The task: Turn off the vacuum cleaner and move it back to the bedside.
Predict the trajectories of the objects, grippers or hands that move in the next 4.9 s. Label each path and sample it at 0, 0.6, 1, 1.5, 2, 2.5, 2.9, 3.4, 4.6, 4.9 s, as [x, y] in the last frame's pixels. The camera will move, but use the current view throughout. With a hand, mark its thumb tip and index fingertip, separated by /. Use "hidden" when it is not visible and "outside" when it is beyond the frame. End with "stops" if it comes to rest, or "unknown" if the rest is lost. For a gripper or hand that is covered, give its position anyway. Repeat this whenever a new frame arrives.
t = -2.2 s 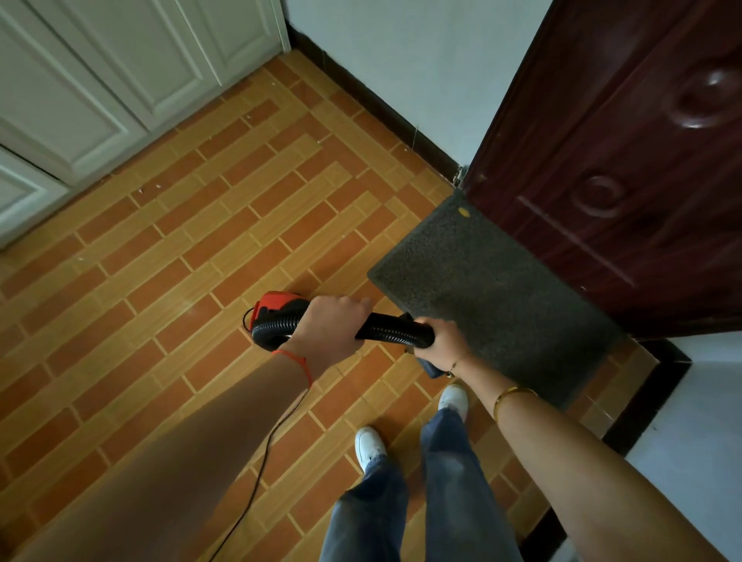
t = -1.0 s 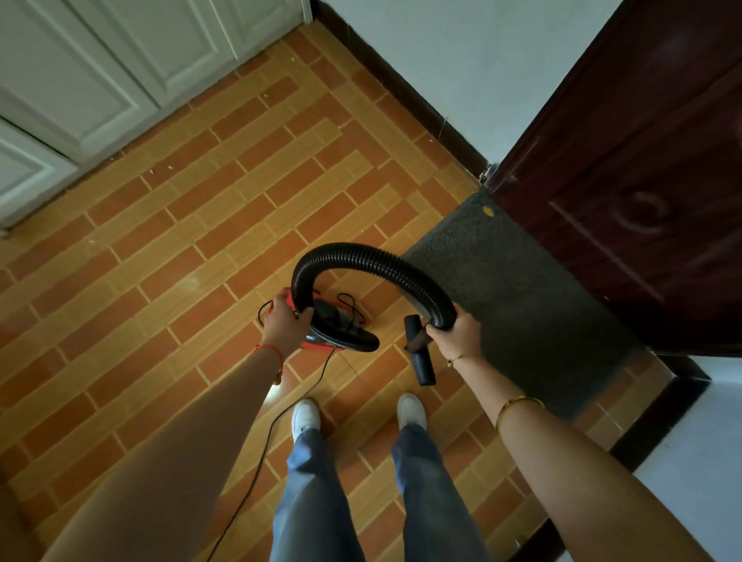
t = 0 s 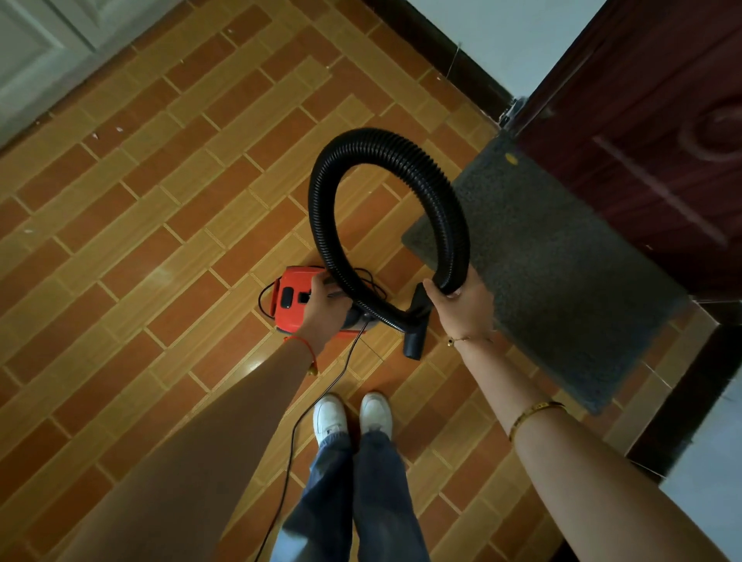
red and black vacuum cleaner: [322, 300] [322, 300] [322, 300] [322, 300] [322, 300] [322, 300] [322, 300] [321, 309] [258, 411] [223, 473]
black ribbed vacuum hose with nozzle: [377, 147] [343, 109] [325, 109] [340, 140] [340, 155] [330, 147] [318, 134] [280, 123] hidden hidden
left hand: [349, 299]/[333, 274] [353, 290]/[341, 261] [325, 301]/[331, 277] [294, 320]/[284, 291] [294, 321]/[286, 292] [296, 322]/[286, 297] [319, 310]/[325, 289] [329, 310]/[326, 298] [248, 459]/[239, 414] outside/[176, 503]
right hand: [426, 281]/[443, 270] [370, 303]/[400, 255] [370, 280]/[393, 250] [359, 279]/[375, 250] [352, 279]/[369, 252] [352, 279]/[368, 252] [355, 279]/[370, 248] [355, 281]/[368, 249] [322, 495]/[393, 290] unknown

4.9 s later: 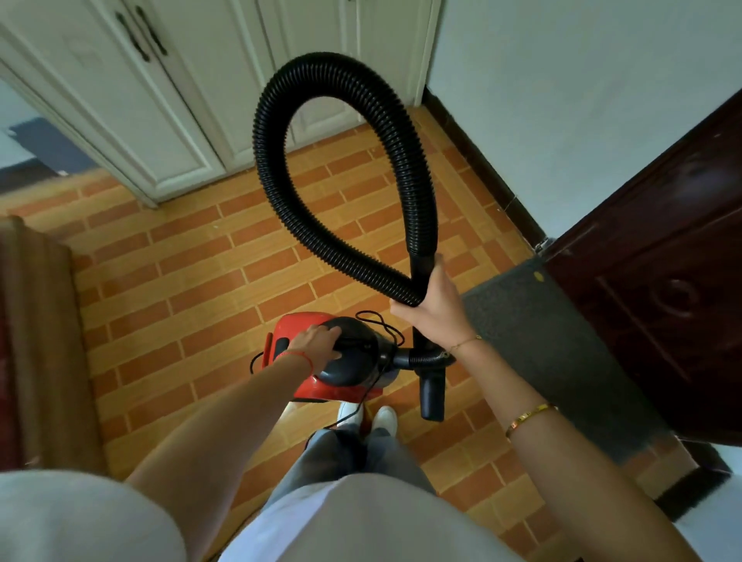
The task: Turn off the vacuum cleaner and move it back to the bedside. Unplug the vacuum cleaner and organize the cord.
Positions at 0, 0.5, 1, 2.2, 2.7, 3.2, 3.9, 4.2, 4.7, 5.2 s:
red and black vacuum cleaner: [332, 355] [262, 390] [121, 464] [28, 524] [80, 508] [91, 507] [96, 509] stops
black ribbed vacuum hose with nozzle: [328, 75] [62, 88] outside outside outside outside outside outside outside outside
left hand: [338, 351]/[335, 335] [256, 389]/[247, 375] [91, 468]/[75, 454] outside [51, 511]/[47, 517] [66, 512]/[61, 517] [74, 515]/[62, 520] [66, 534]/[56, 544] outside outside
right hand: [391, 300]/[414, 256] [268, 319]/[273, 268] [1, 406]/outside outside outside outside outside outside outside outside

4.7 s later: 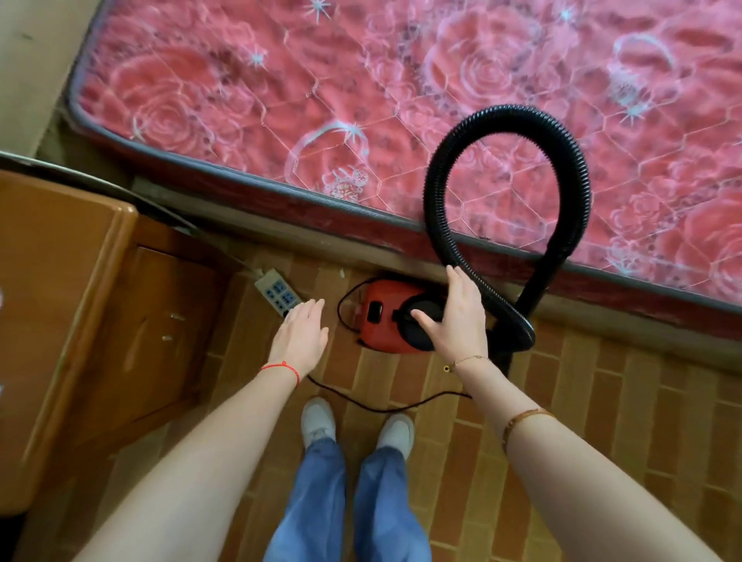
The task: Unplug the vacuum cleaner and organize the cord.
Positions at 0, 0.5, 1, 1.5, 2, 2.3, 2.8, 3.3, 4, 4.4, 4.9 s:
black power cord with plug: [377, 410] [377, 410] [377, 410] [301, 380] [301, 370] [298, 369] [322, 370] [334, 344] [342, 309] [346, 328] [375, 336]
left hand: [326, 322]/[319, 293] [245, 319]/[237, 293] [258, 326]/[253, 298] [286, 315]/[272, 289] [268, 306]/[269, 293] [277, 334]/[289, 320] [323, 380]/[328, 385] [301, 350]/[298, 351] [335, 248]/[316, 254] [387, 252]/[389, 267] [402, 305]/[410, 282]
right hand: [415, 309]/[453, 266] [301, 303]/[317, 280] [269, 312]/[281, 307] [276, 308]/[283, 297] [272, 309]/[278, 309] [279, 302]/[282, 309] [320, 321]/[326, 333] [395, 293]/[395, 312] [405, 343]/[407, 362] [393, 323]/[391, 341] [420, 303]/[409, 301]

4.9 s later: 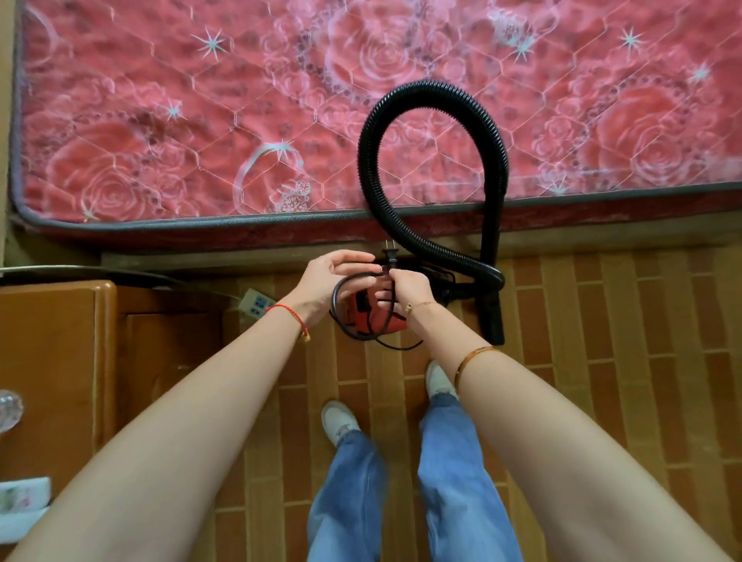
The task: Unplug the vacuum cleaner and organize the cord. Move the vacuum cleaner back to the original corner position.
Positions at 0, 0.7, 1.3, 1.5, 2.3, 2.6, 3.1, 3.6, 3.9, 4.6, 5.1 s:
red and black vacuum cleaner: [388, 304] [388, 304] [388, 304] [388, 304] [388, 304] [396, 294] [399, 307] [434, 328] [488, 344] outside outside
black ribbed vacuum hose with nozzle: [429, 95] [429, 95] [429, 95] [429, 95] [457, 145] [449, 158] [425, 107] outside outside hidden hidden
black power cord with plug: [359, 319] [410, 320] [402, 297] [400, 275] [383, 296] [386, 292] [393, 305] [436, 315] [514, 330] outside outside
left hand: [372, 284]/[373, 263] [409, 271]/[409, 272] [401, 263]/[406, 266] [402, 271]/[402, 271] [400, 316]/[402, 290] [409, 301]/[409, 275] [406, 310]/[409, 289] [449, 334]/[454, 300] [521, 348]/[533, 304] outside outside
right hand: [390, 277]/[379, 279] [411, 267]/[394, 262] [464, 242]/[475, 247] [473, 258]/[501, 238] [456, 265]/[491, 227] [457, 257]/[485, 234] [471, 259]/[487, 242] [627, 247]/[647, 219] outside outside outside

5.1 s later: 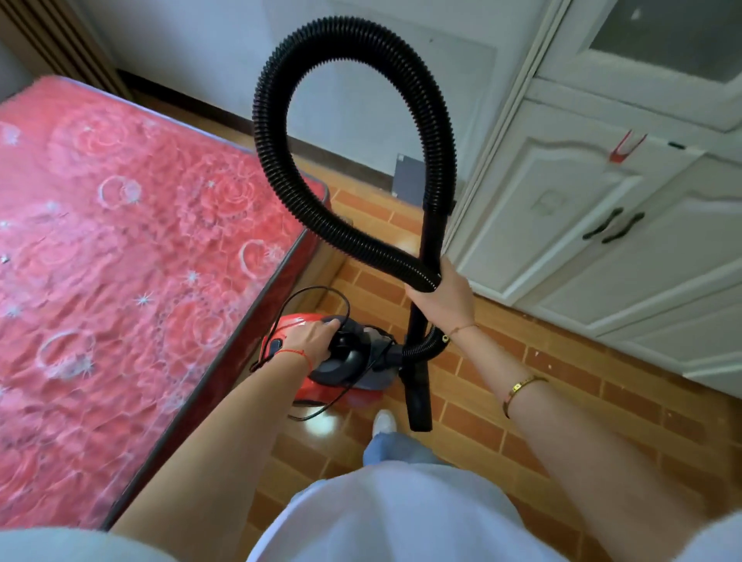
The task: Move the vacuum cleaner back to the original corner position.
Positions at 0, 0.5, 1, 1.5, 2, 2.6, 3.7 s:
red and black vacuum cleaner: [333, 359] [371, 231] [372, 127] [388, 113] [392, 158] [390, 187] [391, 186]
black ribbed vacuum hose with nozzle: [345, 39] outside outside outside [445, 54] [442, 114] [447, 109]
black power cord with plug: [315, 338] [354, 218] [362, 126] [381, 116] [385, 162] [382, 189] [385, 193]
left hand: [323, 347]/[332, 325] [360, 228]/[369, 214] [365, 135]/[376, 128] [382, 120]/[391, 117] [385, 163]/[396, 159] [382, 189]/[393, 185] [394, 191]/[395, 179]
right hand: [405, 282]/[419, 266] [438, 151]/[450, 148] [430, 71]/[444, 71] [432, 76]/[446, 77] [428, 135]/[437, 133] [421, 167]/[430, 165] [415, 182]/[441, 172]

